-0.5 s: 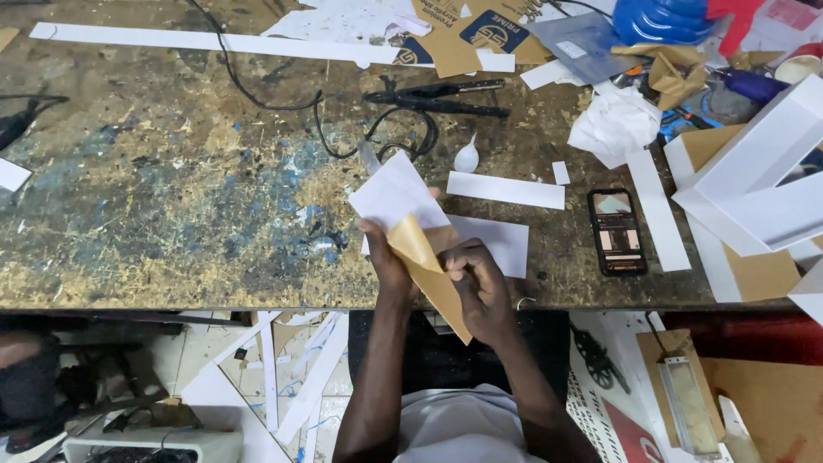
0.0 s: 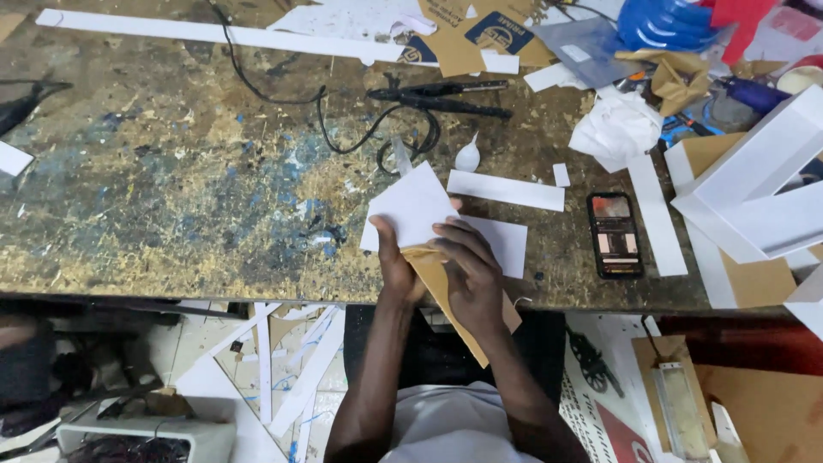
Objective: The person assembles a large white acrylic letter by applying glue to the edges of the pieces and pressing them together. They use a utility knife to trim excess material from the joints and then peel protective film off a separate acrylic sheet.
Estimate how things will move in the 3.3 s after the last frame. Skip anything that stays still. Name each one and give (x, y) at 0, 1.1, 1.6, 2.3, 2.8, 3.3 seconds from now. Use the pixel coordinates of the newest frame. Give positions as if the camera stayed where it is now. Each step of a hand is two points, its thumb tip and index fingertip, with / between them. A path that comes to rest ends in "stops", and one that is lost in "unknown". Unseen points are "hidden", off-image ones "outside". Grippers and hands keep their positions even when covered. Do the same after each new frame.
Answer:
white rectangular acrylic sheet: (424, 229) (373, 241) (348, 244) (270, 239) (365, 271) (395, 261)
brown protective film: (446, 293) (464, 279) (472, 274) (776, 321) (532, 264) (566, 276)
utility knife: (403, 159) (296, 182) (260, 212) (168, 233) (287, 228) (326, 202)
left hand: (372, 214)/(429, 190) (283, 217)/(330, 188) (246, 234)/(285, 207) (169, 272)/(201, 211) (274, 261)/(316, 224) (306, 237)/(360, 199)
right hand: (447, 253)/(428, 244) (509, 286)/(506, 283) (528, 270)/(527, 270) outside (527, 269)/(547, 247) (565, 273)/(582, 251)

